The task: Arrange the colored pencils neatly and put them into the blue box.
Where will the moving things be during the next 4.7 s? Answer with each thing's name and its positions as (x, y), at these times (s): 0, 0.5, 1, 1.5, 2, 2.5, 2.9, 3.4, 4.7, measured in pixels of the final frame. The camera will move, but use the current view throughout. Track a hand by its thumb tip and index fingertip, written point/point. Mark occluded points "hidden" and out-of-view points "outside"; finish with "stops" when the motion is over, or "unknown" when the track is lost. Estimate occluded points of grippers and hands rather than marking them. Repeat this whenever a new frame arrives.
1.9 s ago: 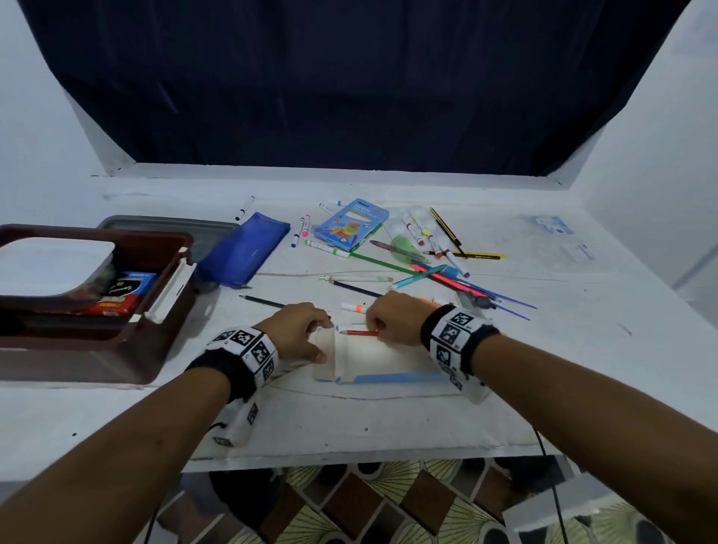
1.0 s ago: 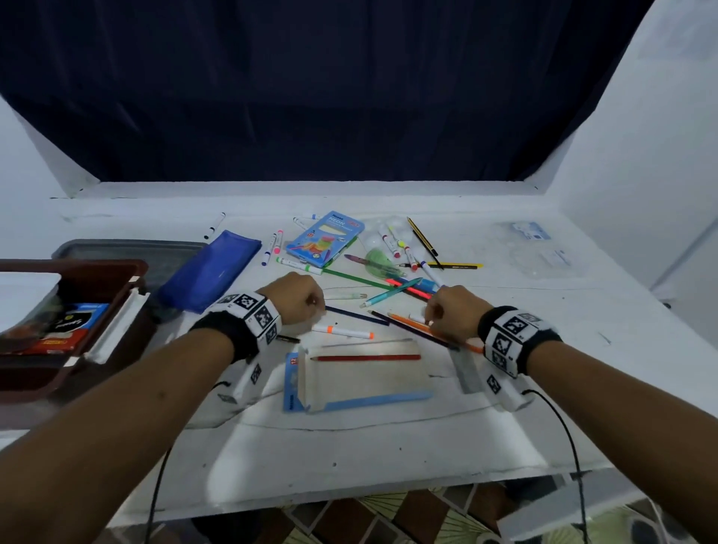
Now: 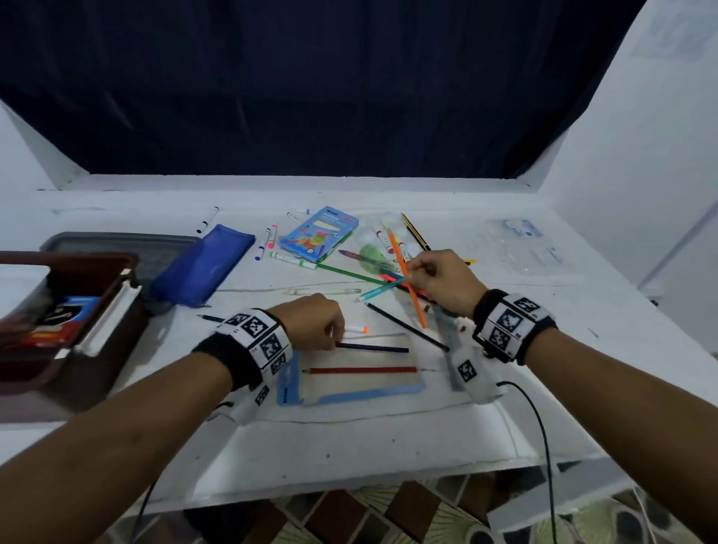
dark purple colored pencil: (365, 348) (358, 375) (358, 375) (358, 375) (358, 375) (358, 375) (358, 375) (358, 375) hidden
orange colored pencil: (407, 278) (356, 324) (351, 368) (357, 377) stops
dark green colored pencil: (236, 323) (236, 323) (236, 323) (255, 328) (356, 333) (360, 359) (345, 363) (345, 363) (349, 379)
black colored pencil: (407, 326) (407, 326) (407, 326) (408, 327) (412, 300) (402, 297) (347, 324) (350, 351) (351, 372)
left hand: (333, 342)/(337, 342) (313, 364)/(313, 346) (294, 381)/(286, 363) (257, 329)/(263, 329) (351, 328)/(357, 329) (366, 354)/(368, 340) (328, 391)/(305, 351) (277, 381)/(271, 349) (278, 386)/(277, 352)
right hand: (410, 277)/(408, 281) (358, 321)/(353, 323) (358, 357)/(352, 360) (413, 327)/(413, 330) (421, 303)/(418, 312) (406, 303)/(406, 305) (354, 326)/(354, 329) (356, 350)/(353, 350) (353, 370)/(349, 370)

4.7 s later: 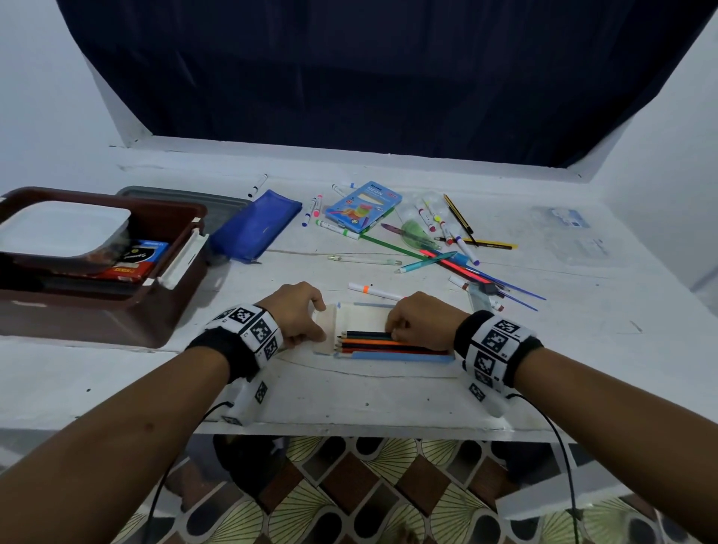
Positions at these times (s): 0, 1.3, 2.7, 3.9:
reddish-brown colored pencil: hidden hidden (472, 219) (396, 331)
brown colored pencil: hidden hidden (485, 257) (481, 277)
teal pen: (425, 262) (425, 262) (431, 248) (431, 273)
left hand: (322, 339)/(322, 309) (409, 263)/(410, 263) (452, 226)/(452, 227) (380, 325)/(384, 326)
right hand: (393, 332)/(389, 333) (502, 288)/(497, 297) (506, 260)/(511, 265) (492, 244)/(483, 247)

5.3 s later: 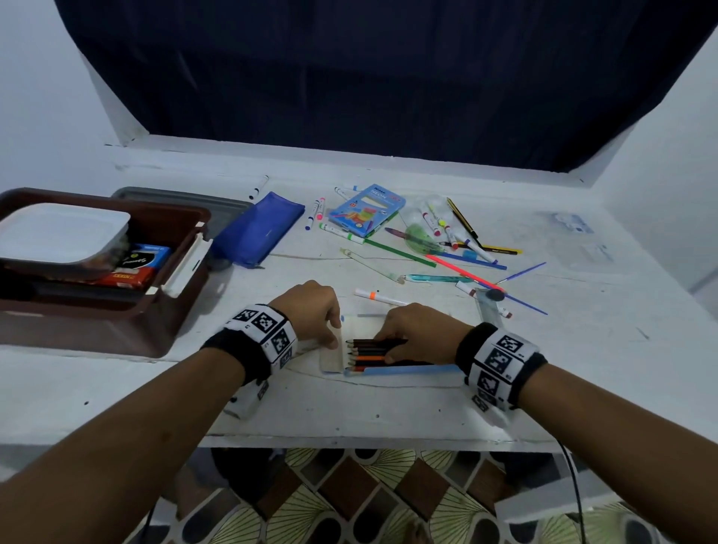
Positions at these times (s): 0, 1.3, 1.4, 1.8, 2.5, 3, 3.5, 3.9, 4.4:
green colored pencil: (401, 252) (403, 254) (405, 254) (417, 250) (405, 312) (406, 325) (414, 328) (401, 337) (401, 337)
neon pink colored pencil: (464, 274) (464, 274) (463, 274) (476, 263) (508, 268) (483, 286) (454, 312) (418, 329) (420, 334)
left hand: (338, 345)/(337, 324) (396, 253)/(404, 255) (394, 254)/(400, 258) (407, 244)/(412, 246) (401, 306)/(405, 308) (398, 317)/(406, 321) (414, 328)/(412, 314) (359, 335)/(361, 307) (337, 342)/(339, 317)
right hand: (384, 358)/(375, 346) (482, 262)/(483, 267) (473, 269)/(477, 265) (482, 264)/(486, 264) (506, 266)/(504, 260) (477, 278)/(477, 280) (444, 304)/(446, 304) (414, 331)/(417, 330) (415, 336)/(416, 333)

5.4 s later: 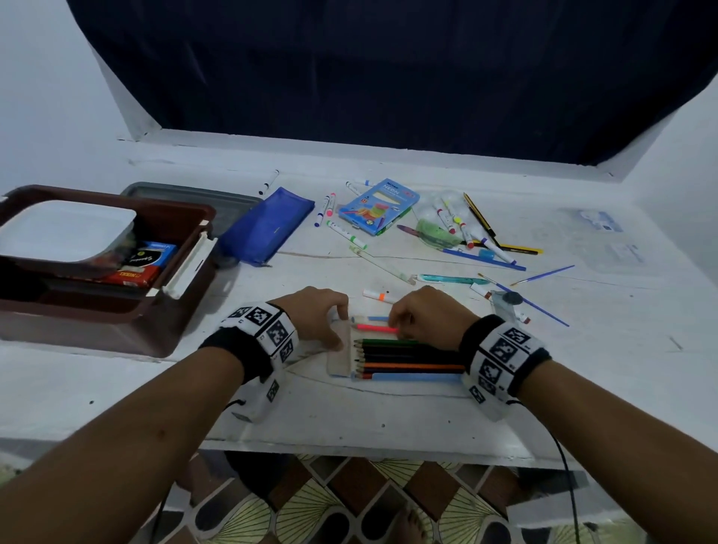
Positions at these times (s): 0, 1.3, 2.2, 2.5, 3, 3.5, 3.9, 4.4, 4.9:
neon pink colored pencil: (401, 331) (409, 338) (417, 336) stops
blue colored pencil: (485, 259) (485, 259) (476, 259) (472, 263) (502, 254) (452, 250) (372, 229) (354, 217) (427, 212)
dark blue pencil pouch: (267, 227) (267, 227) (267, 227) (267, 227) (267, 227) (267, 227) (271, 222) (311, 204) (300, 221)
light blue neon pencil carton: (379, 205) (379, 205) (379, 205) (379, 205) (379, 205) (379, 205) (379, 205) (390, 195) (420, 217)
left hand: (343, 346)/(344, 318) (347, 333)/(345, 315) (418, 268)/(417, 254) (417, 269)/(421, 243) (417, 267)/(423, 245) (371, 245)/(372, 238) (268, 251)/(260, 245) (296, 229)/(296, 227) (318, 260)/(309, 246)
right hand: (398, 330)/(391, 326) (411, 340)/(406, 333) (516, 264)/(511, 268) (510, 270)/(506, 268) (540, 272)/(519, 260) (488, 261)/(488, 263) (394, 244)/(397, 239) (377, 225)/(379, 224) (436, 229)/(454, 219)

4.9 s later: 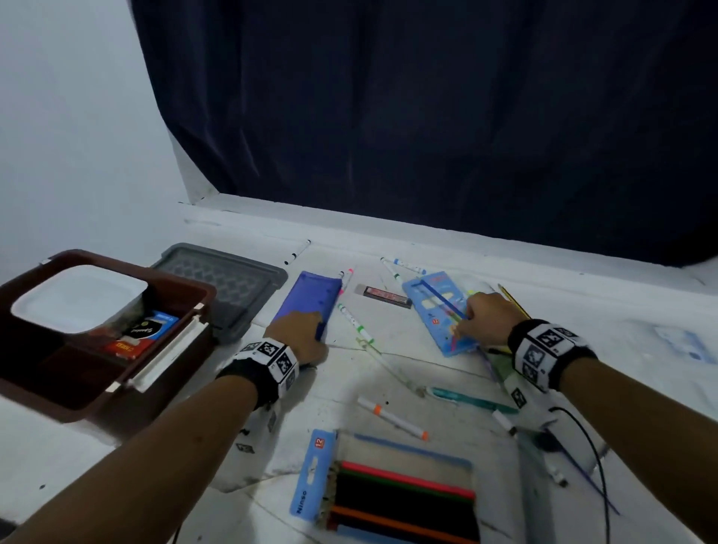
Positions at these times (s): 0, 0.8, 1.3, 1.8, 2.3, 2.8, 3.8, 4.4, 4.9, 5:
blue colored pencil: (451, 307) (530, 339) (514, 331) (590, 356) (599, 362) (618, 362) (627, 404) (498, 431) (487, 446) (480, 438)
dark brown colored pencil: hidden (525, 361) (525, 361) (525, 361) (525, 361) (535, 366) (517, 361) (392, 446) (413, 472) (411, 470)
dark blue pencil pouch: (306, 305) (299, 319) stops
light blue neon pencil carton: (443, 312) (434, 309) (361, 311) stops
left hand: (321, 347)/(316, 329) (433, 321)/(450, 312) (337, 339)/(358, 318) (427, 325)/(440, 329) (489, 350)/(484, 351) (490, 341)/(483, 351) (470, 351)/(479, 356) (343, 428)/(359, 431) (374, 472)/(380, 460) (371, 468)/(374, 453)
right hand: (457, 330)/(478, 325) (543, 369)/(547, 371) (525, 362)/(536, 365) (590, 382)/(600, 382) (607, 387)/(599, 367) (619, 388)/(616, 372) (626, 432)/(626, 431) (513, 455)/(513, 470) (495, 470)/(496, 470) (489, 463)/(487, 454)

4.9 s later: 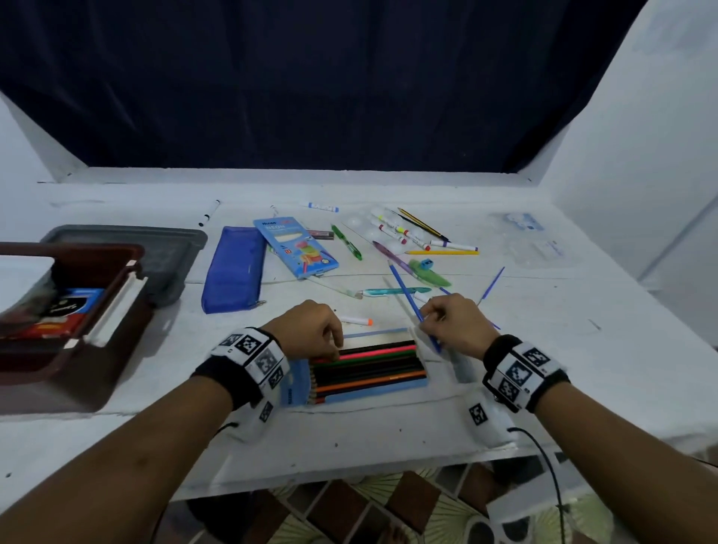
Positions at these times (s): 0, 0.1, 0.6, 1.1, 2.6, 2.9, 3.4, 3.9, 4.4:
blue colored pencil: (415, 307) (409, 304) (346, 338) (355, 345) (357, 345) (357, 344) (358, 349) (361, 349) (367, 344)
left hand: (340, 354)/(341, 347) (336, 352)/(336, 344) (294, 365)/(287, 340) (292, 368)/(281, 345) (290, 368)/(280, 345) (290, 368)/(279, 345) (291, 368)/(279, 344) (290, 369)/(279, 344) (300, 356)/(299, 335)
right hand: (423, 324)/(424, 324) (419, 320)/(416, 316) (367, 336)/(358, 335) (374, 337)/(367, 340) (357, 337)/(356, 342) (357, 337)/(356, 341) (356, 338)/(353, 342) (366, 336)/(365, 339) (421, 328)/(418, 327)

